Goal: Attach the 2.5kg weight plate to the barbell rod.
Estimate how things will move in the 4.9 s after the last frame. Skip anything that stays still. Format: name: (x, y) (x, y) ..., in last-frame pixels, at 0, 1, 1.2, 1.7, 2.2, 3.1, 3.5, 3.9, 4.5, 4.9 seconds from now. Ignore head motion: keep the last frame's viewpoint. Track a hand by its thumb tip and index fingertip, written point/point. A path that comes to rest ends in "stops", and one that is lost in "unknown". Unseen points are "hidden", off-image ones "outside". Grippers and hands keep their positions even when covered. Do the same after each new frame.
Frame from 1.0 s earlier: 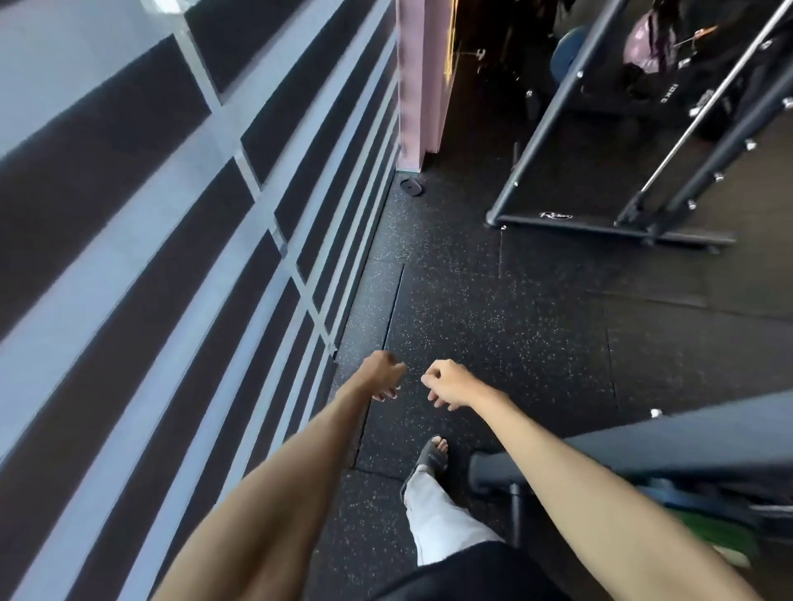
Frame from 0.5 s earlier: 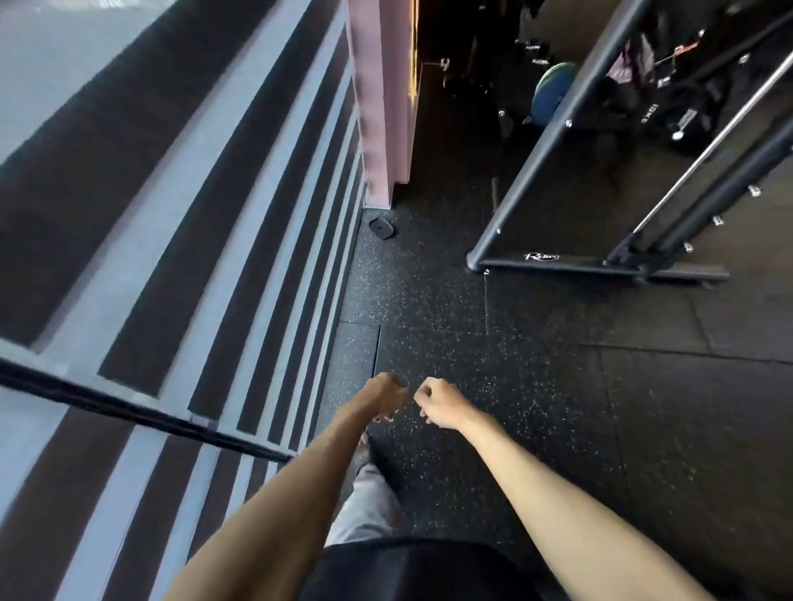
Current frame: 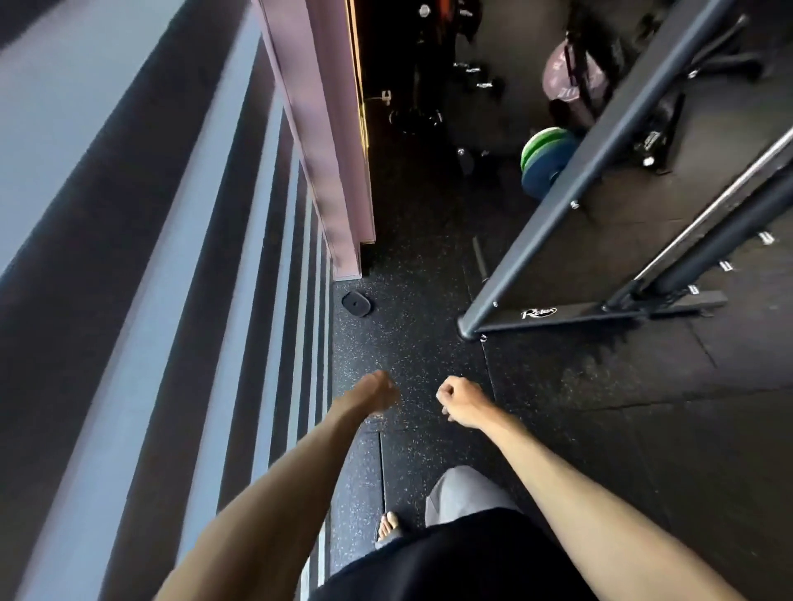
small cream weight plate: (535, 140) (535, 140) (535, 140) (535, 140) (535, 140) (547, 148) (551, 157) (550, 165) (563, 123) (563, 123)
green weight plate: (540, 145) (540, 145) (540, 145) (540, 145) (540, 145) (551, 146) (556, 153) (556, 159) (573, 104) (573, 104)
green weight plate: (545, 150) (545, 150) (545, 150) (545, 150) (545, 150) (545, 150) (559, 151) (559, 157) (576, 102) (576, 102)
left hand: (391, 388)/(387, 389) (432, 134)/(428, 141) (453, 108)/(449, 116) (523, 97)/(519, 103) (548, 123)/(547, 125) (556, 143)/(557, 160) (562, 148)/(561, 171) (563, 156)/(560, 176) (597, 108)/(592, 111) (642, 5)/(641, 15)
right hand: (441, 389)/(441, 397) (459, 138)/(459, 142) (480, 118)/(477, 127) (514, 119)/(509, 130) (514, 133)/(508, 143) (538, 141)/(528, 163) (541, 150)/(537, 165) (543, 153)/(537, 171) (554, 110)/(543, 123) (601, 9)/(591, 21)

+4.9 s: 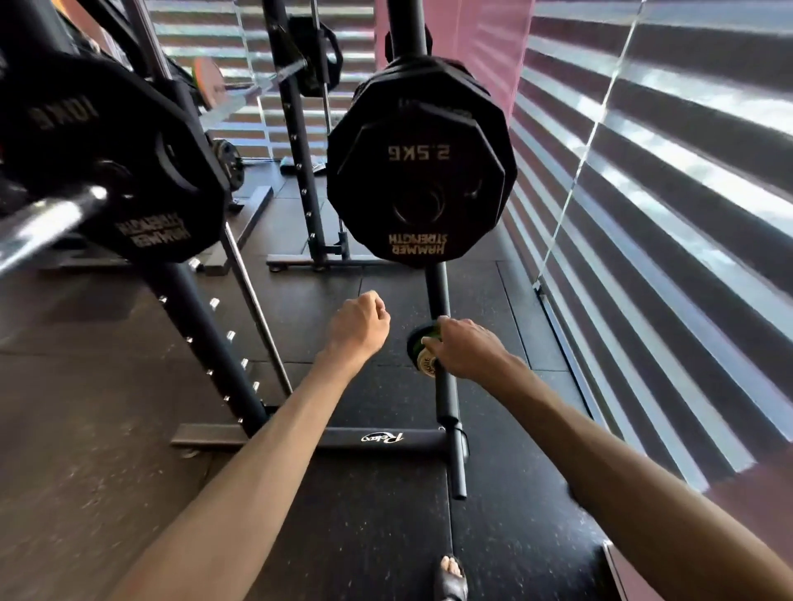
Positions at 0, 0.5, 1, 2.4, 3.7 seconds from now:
left hand: (380, 307)/(380, 308) (354, 183)/(351, 178) (404, 176)/(361, 97) (411, 169)/(365, 107) (407, 125)/(381, 73)
right hand: (426, 336)/(439, 339) (449, 221)/(459, 221) (463, 182)/(495, 121) (461, 174)/(505, 106) (480, 121)/(502, 92)

